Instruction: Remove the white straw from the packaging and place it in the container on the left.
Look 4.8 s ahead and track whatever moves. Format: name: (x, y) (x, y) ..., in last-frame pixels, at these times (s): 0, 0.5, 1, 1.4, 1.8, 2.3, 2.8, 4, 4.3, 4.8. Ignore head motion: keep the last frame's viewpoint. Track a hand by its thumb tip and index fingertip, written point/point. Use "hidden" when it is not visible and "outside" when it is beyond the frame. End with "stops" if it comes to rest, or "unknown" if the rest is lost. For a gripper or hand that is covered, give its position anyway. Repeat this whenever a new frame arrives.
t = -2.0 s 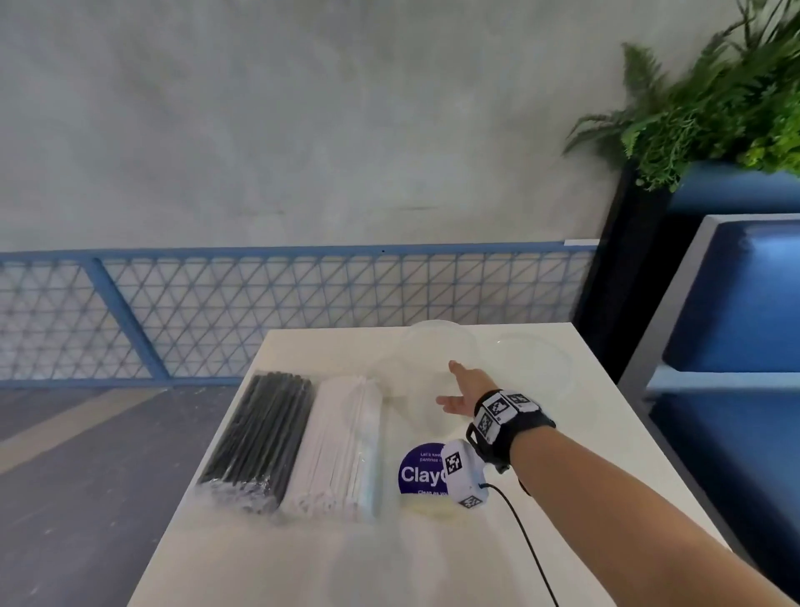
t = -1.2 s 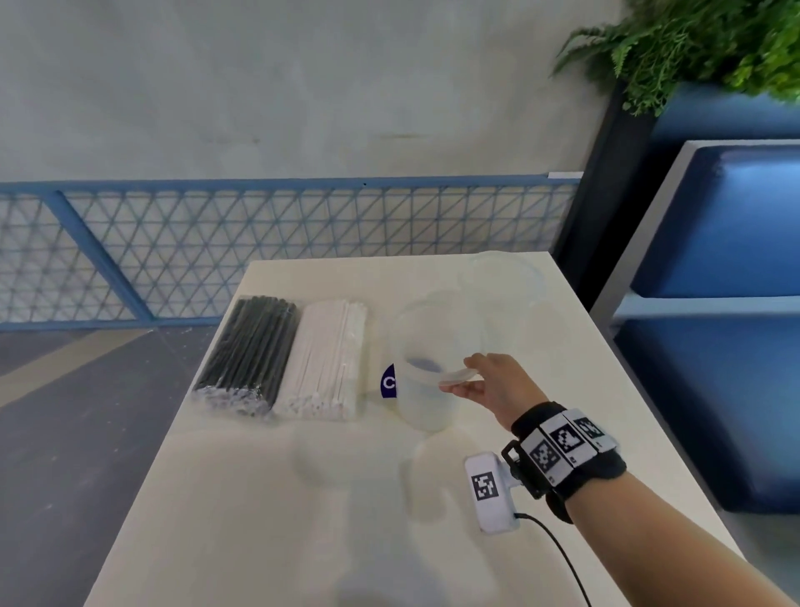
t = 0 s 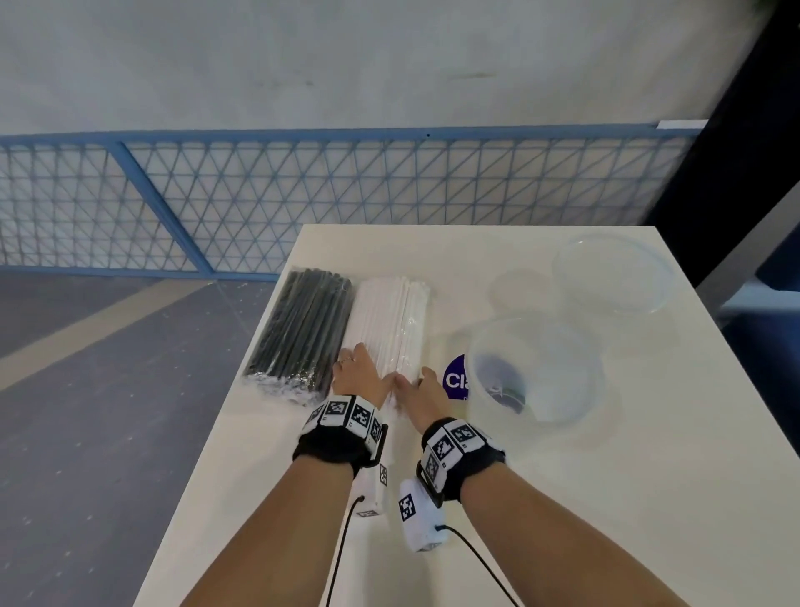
clear bag of white straws: (388, 335) (394, 333) (355, 374) (369, 460) (395, 477) (410, 487) (430, 473) (418, 468) (422, 467) (426, 466)
left hand: (393, 374)/(359, 347) (415, 361)/(367, 335) (374, 400)/(360, 370) (383, 487)/(367, 428) (409, 502)/(385, 433) (414, 473)/(389, 428) (439, 508)/(418, 431) (427, 508)/(415, 433) (437, 495)/(416, 435) (443, 513)/(433, 437)
right hand: (393, 371)/(420, 372) (393, 399)/(413, 380) (380, 484)/(386, 437) (391, 456)/(431, 377) (447, 425)/(474, 391) (480, 399)/(484, 412) (452, 398)/(457, 312) (387, 458)/(403, 385) (412, 415)/(419, 374) (421, 466)/(423, 404)

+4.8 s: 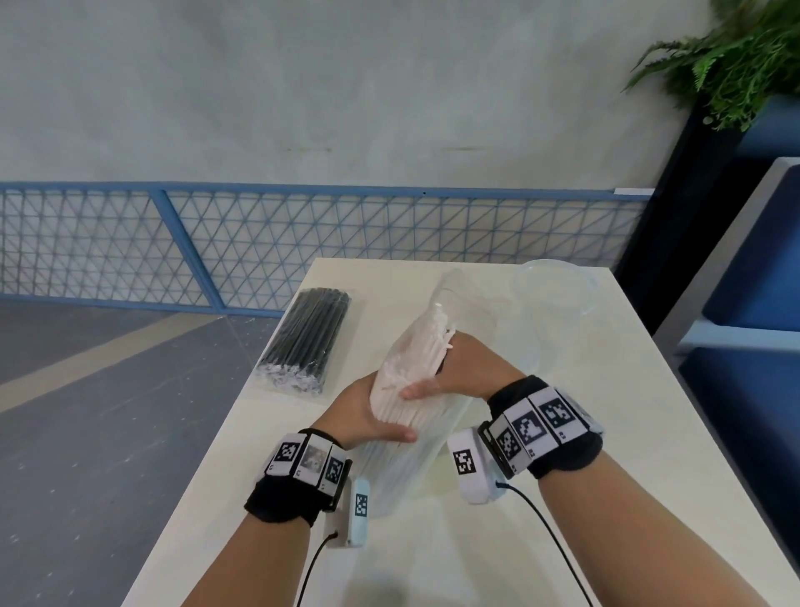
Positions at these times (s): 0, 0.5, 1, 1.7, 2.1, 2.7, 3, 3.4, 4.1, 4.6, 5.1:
clear bag of white straws: (405, 407) (402, 404) (401, 403) (394, 405) (392, 407) (386, 412) (382, 405) (374, 388) (407, 385) (387, 382) (382, 389)
bunch of white wrapped straws: (422, 357) (435, 328) (443, 312) (445, 278) (486, 255) (505, 262) (548, 267) (617, 242) (499, 335) (538, 337) (538, 337)
left hand: (416, 440)/(411, 386) (410, 420)/(401, 385) (411, 419)/(401, 383) (406, 415)/(399, 387) (406, 413)/(400, 390) (398, 407)/(389, 386) (381, 400)/(372, 384) (372, 376)/(359, 365) (404, 382)/(393, 363) (393, 380)/(373, 356) (402, 404)/(370, 350)
right hand: (400, 395)/(404, 359) (423, 300)/(426, 298) (409, 322)/(415, 307) (392, 324)/(402, 308) (420, 297)/(420, 284) (433, 298)/(436, 295) (465, 281)/(469, 281) (524, 260)/(526, 259) (482, 313)/(494, 298) (424, 307)/(445, 276) (411, 355)/(431, 311)

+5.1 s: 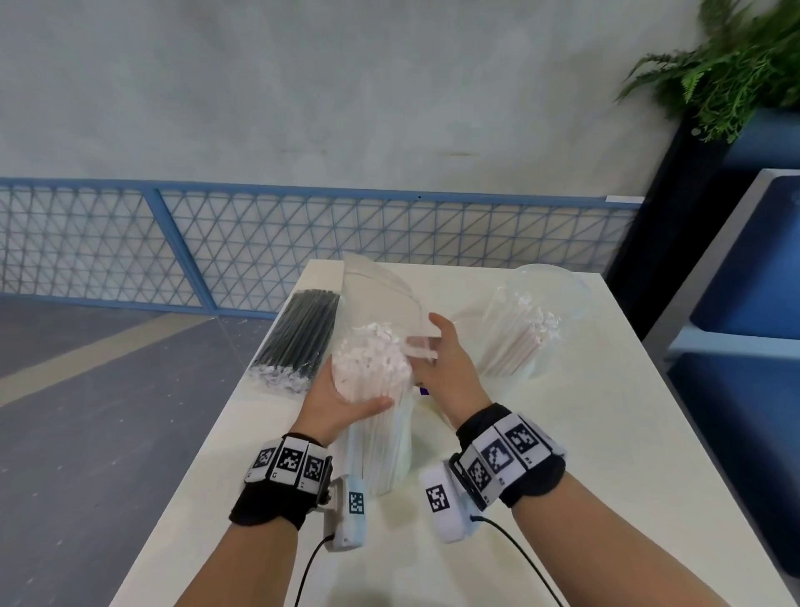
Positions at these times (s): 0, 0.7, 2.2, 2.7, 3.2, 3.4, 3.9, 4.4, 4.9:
clear bag of white straws: (376, 390) (376, 398) (389, 398) (389, 398) (386, 395) (387, 393) (390, 396) (387, 385) (394, 376)
bunch of white wrapped straws: hidden hidden (443, 350) (447, 343) (471, 318) (470, 318) (461, 310) (524, 291) (576, 254)
left hand: (397, 405)/(365, 351) (392, 397)/(366, 351) (402, 404)/(377, 355) (403, 404)/(378, 355) (397, 401)/(371, 353) (410, 401)/(378, 357) (415, 401)/(382, 348) (392, 387)/(371, 354) (394, 363)/(359, 334)
right hand: (405, 356)/(426, 313) (391, 379)/(397, 331) (441, 288)/(453, 284) (428, 327)/(430, 327) (446, 299)/(458, 297) (422, 342)/(438, 335) (418, 325)/(424, 323) (479, 286)/(491, 283) (523, 259)/(533, 257)

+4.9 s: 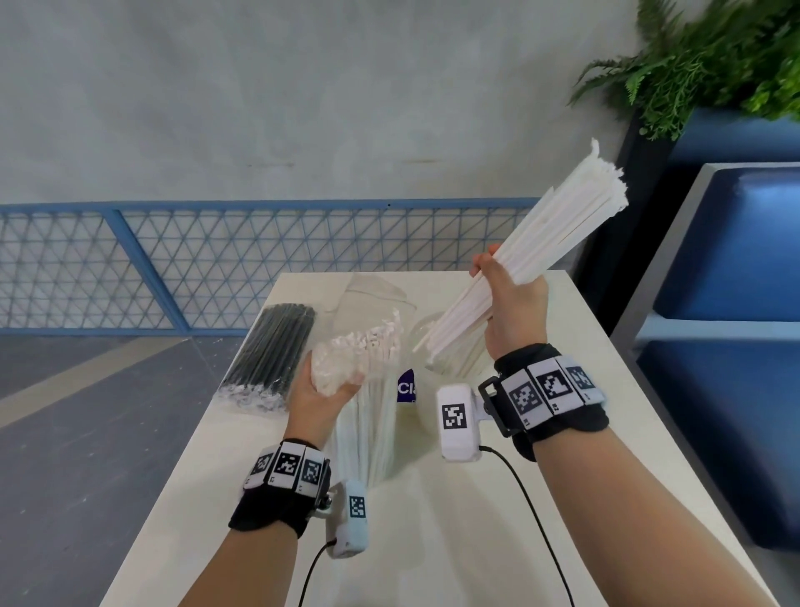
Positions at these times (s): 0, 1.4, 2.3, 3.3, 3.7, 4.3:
bunch of white wrapped straws: (525, 254) (455, 334) (470, 350) stops
left hand: (362, 373)/(326, 346) (364, 381)/(338, 350) (367, 396)/(344, 356) (377, 399)/(349, 356) (380, 392)/(355, 356) (383, 394)/(353, 357)
right hand: (478, 262)/(487, 259) (461, 319)/(449, 301) (365, 382)/(382, 341) (376, 369)/(376, 349) (380, 358)/(388, 339) (382, 349)/(388, 336)

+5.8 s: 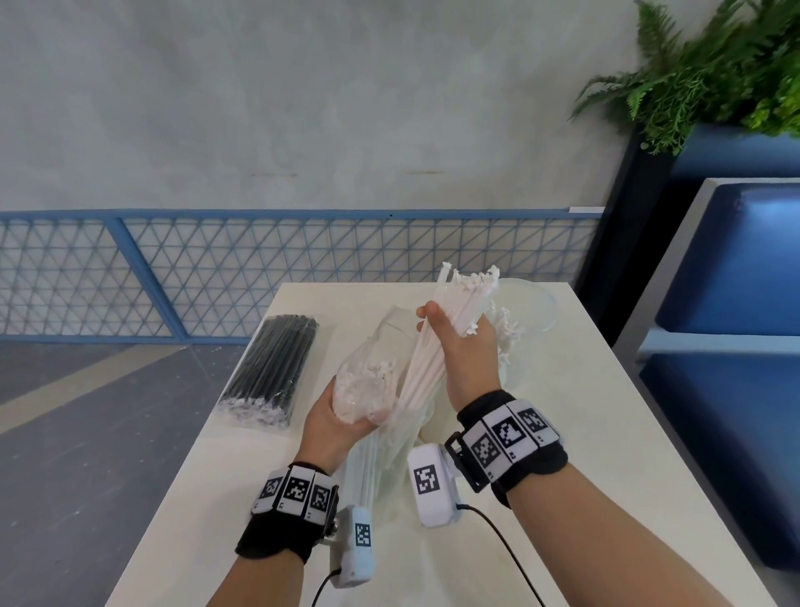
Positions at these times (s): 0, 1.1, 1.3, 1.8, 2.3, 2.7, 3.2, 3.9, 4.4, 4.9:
clear bag of white straws: (372, 411) (370, 408) (369, 407) (368, 400) (361, 397) (359, 395) (364, 399) stops
bunch of white wrapped straws: (438, 344) (460, 332) (477, 326) (500, 308) (526, 305) (547, 289) (462, 327) (466, 343) (453, 341) (467, 326)
left hand: (389, 413)/(362, 375) (388, 413)/(361, 378) (380, 412)/(357, 376) (378, 396)/(341, 360) (373, 387)/(337, 357) (363, 390)/(333, 360) (369, 396)/(341, 364) (379, 391)/(343, 362) stops
right hand: (427, 303)/(424, 309) (450, 300)/(454, 296) (477, 286)/(482, 287) (510, 263)/(512, 267) (546, 265)/(544, 264) (550, 249)/(559, 247) (443, 317)/(470, 297) (433, 356)/(491, 296) (442, 350)/(470, 317) (462, 324)/(483, 284)

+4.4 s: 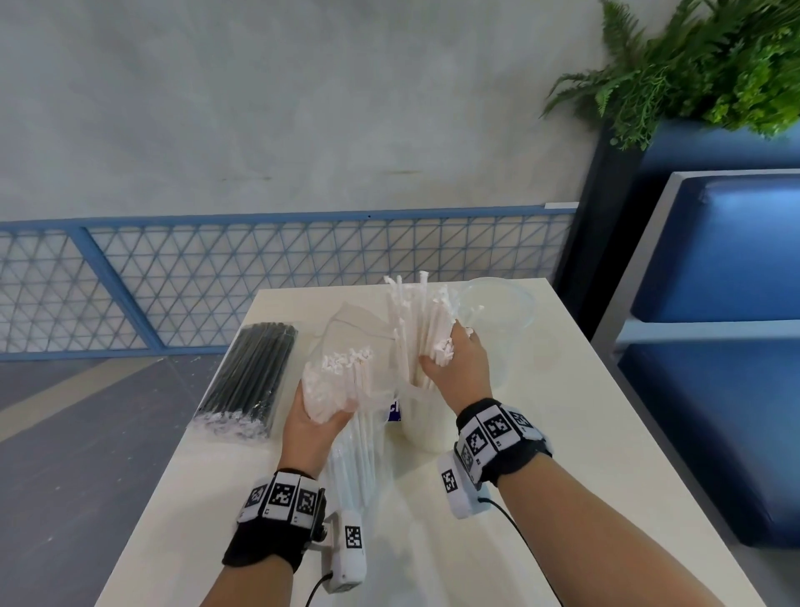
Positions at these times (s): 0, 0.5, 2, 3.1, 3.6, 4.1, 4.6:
clear bag of white straws: (349, 408) (350, 408) (355, 437) (352, 431) (355, 432) (345, 432) (334, 426)
bunch of white wrapped straws: (432, 344) (445, 328) hidden hidden hidden hidden hidden
bunch of white wrapped straws: hidden hidden (377, 421) (406, 391) (407, 388) (429, 362) (477, 312)
left hand: (358, 403)/(327, 371) (358, 403)/(328, 370) (374, 446)/(367, 413) (372, 431)/(359, 408) (369, 435)/(366, 421) (362, 430)/(349, 404) (344, 414)/(328, 393)
right hand: (421, 354)/(448, 319) (441, 326)/(459, 285) (350, 419)/(362, 393) (414, 338)/(409, 341) (392, 345)/(396, 333) (451, 303)/(452, 301) (522, 248)/(521, 253)

